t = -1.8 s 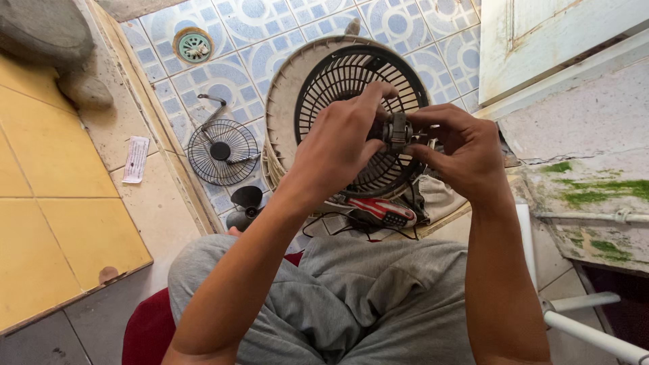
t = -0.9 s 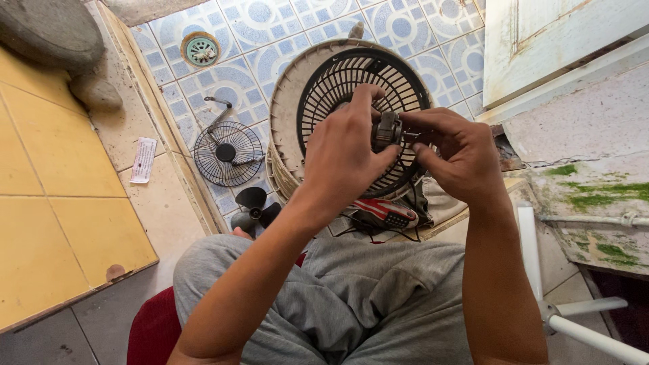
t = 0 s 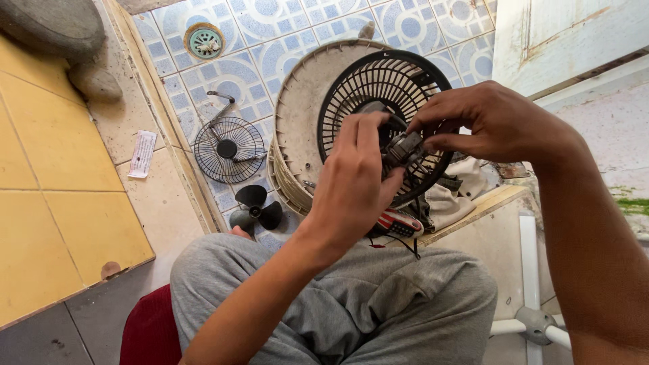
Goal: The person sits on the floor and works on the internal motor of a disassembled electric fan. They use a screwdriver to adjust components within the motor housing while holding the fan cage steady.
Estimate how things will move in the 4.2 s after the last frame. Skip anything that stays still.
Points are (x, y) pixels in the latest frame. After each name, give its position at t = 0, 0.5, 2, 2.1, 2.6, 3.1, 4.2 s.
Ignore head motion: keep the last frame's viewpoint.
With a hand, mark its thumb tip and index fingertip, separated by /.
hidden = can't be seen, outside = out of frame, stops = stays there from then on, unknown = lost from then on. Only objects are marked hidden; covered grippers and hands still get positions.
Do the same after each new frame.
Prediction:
left hand: (398, 170)/(385, 117) (384, 165)/(373, 149) (388, 172)/(379, 157) (388, 172)/(377, 158) (388, 172)/(376, 157) (387, 174)/(376, 157) (389, 175)/(380, 159)
right hand: (430, 147)/(412, 132) (419, 145)/(407, 125) (423, 170)/(401, 135) (420, 170)/(401, 136) (422, 171)/(403, 132) (432, 164)/(406, 124) (430, 160)/(417, 137)

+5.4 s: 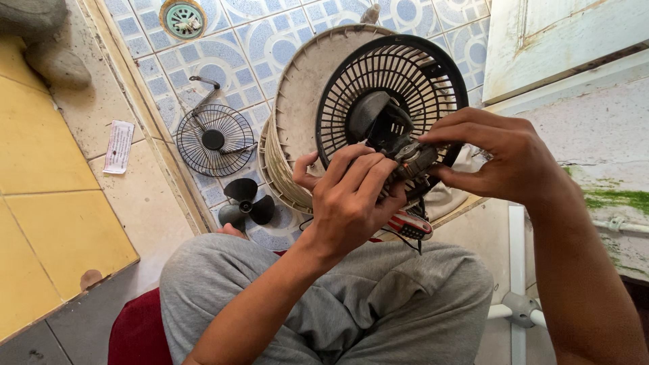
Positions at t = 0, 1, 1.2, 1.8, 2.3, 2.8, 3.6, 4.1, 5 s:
right hand: (434, 171)/(426, 138) (498, 124)/(501, 108) (478, 141)/(479, 118) (445, 166)/(450, 136) (431, 156)/(423, 138) (425, 163)/(425, 136) (428, 162)/(428, 131) (432, 160)/(426, 136) (431, 159)/(427, 139)

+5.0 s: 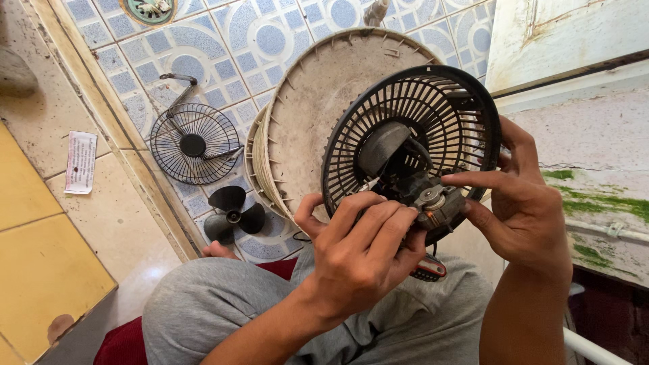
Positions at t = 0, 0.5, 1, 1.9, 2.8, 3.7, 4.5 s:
black fan cage with motor: (411, 155) (411, 154) (412, 155) (410, 155) (411, 156) (412, 156) (419, 168)
left hand: (418, 229)/(411, 213) (418, 228)/(411, 214) (418, 227)/(410, 213) (419, 227)/(410, 213) (418, 229)/(410, 212) (417, 227)/(407, 211) (424, 215)/(409, 197)
right hand: (455, 202)/(454, 182) (455, 202)/(452, 180) (454, 204)/(456, 176) (454, 205)/(455, 180) (455, 201)/(454, 181) (495, 196)/(502, 174) (522, 227)/(539, 207)

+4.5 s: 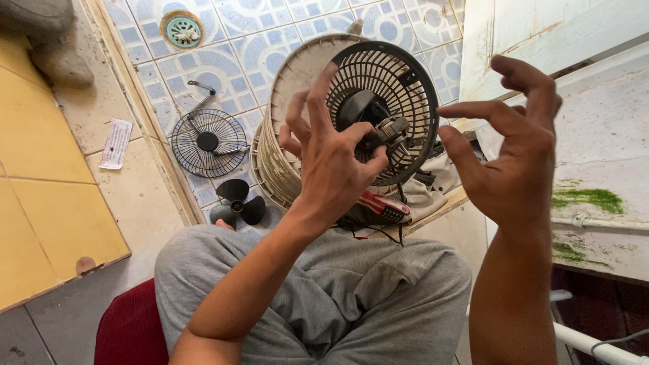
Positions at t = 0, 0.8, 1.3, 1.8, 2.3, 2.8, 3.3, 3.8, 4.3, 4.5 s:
black fan cage with motor: (375, 114) (367, 111) (368, 113) (365, 86) (352, 92) (402, 68) (380, 83) (360, 107) stops
left hand: (383, 153)/(370, 138) (371, 153)/(362, 145) (367, 143)/(359, 130) (361, 110)/(348, 91) (349, 118)/(341, 102) (387, 67)/(372, 64) (373, 100)/(366, 85) (361, 138)/(353, 125) (358, 144)/(352, 132) (358, 149)/(350, 135)
right hand: (439, 130)/(449, 115) (370, 85)/(381, 71) (444, 141)/(433, 122) (441, 120)/(427, 96) (430, 115)/(421, 91) (486, 79)/(470, 76) (457, 103)/(443, 94) (425, 93)/(430, 82) (447, 91)/(448, 92) (432, 133)/(434, 131)

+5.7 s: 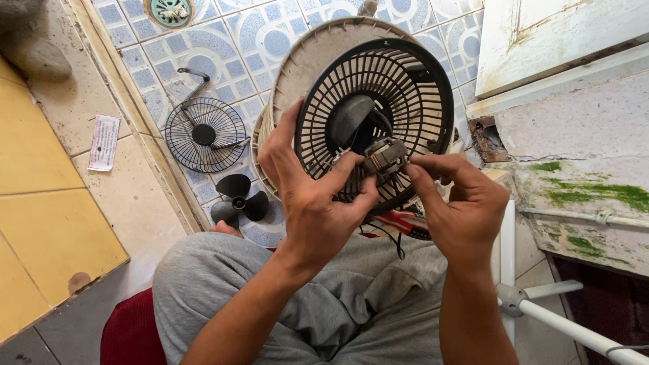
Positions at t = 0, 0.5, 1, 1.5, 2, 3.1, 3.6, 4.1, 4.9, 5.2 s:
long metal screw: (408, 161) (405, 163) hidden hidden hidden hidden hidden (403, 158) (402, 150) (401, 144)
left hand: (368, 181)/(357, 164) (362, 179)/(352, 158) (361, 180)/(349, 160) (361, 177)/(349, 156) (359, 175)/(350, 151) (361, 175)/(350, 153) (363, 175)/(352, 151) (361, 172)/(353, 152) (363, 163)/(354, 150) (365, 159)/(356, 147)
right hand: (412, 170)/(418, 157) (406, 168)/(414, 154) (404, 165)/(415, 155) (406, 165)/(413, 158) (406, 163)/(411, 158) (410, 170)/(416, 161) (409, 164)/(413, 158) (410, 162)/(412, 156) (407, 156)/(411, 153) (408, 153)/(412, 149)

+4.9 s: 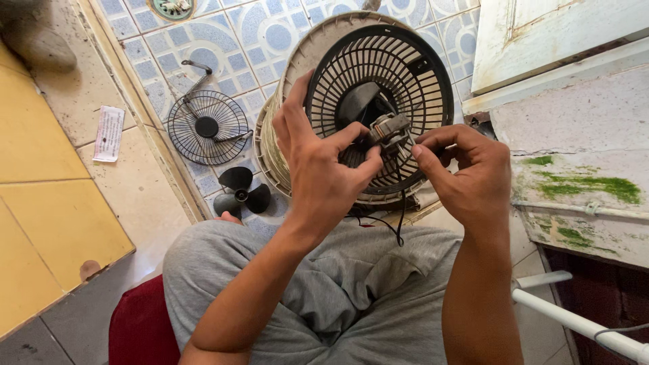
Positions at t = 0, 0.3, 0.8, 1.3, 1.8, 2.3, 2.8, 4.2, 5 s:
black fan cage with motor: (378, 108) (380, 109) (380, 109) (380, 107) (380, 108) (401, 84) (382, 98) stops
long metal screw: (412, 141) (411, 135) (406, 136) (408, 131) (408, 128) hidden hidden hidden hidden
long metal screw: hidden hidden hidden hidden hidden hidden hidden (383, 206) (391, 142)
left hand: (375, 154)/(366, 142) (377, 150)/(368, 138) (378, 151)/(368, 141) (375, 147)/(369, 135) (378, 146)/(369, 131) (394, 106)/(377, 86) (381, 129)/(374, 113) (368, 128)/(368, 114) (363, 125)/(366, 120)
right hand: (417, 147)/(421, 144) (418, 144)/(422, 141) (414, 140)/(419, 137) (441, 111)/(447, 96) (460, 95)/(462, 84) (465, 106)/(467, 85) (440, 123)/(440, 103) (385, 215)/(393, 208) (388, 156)/(401, 148)

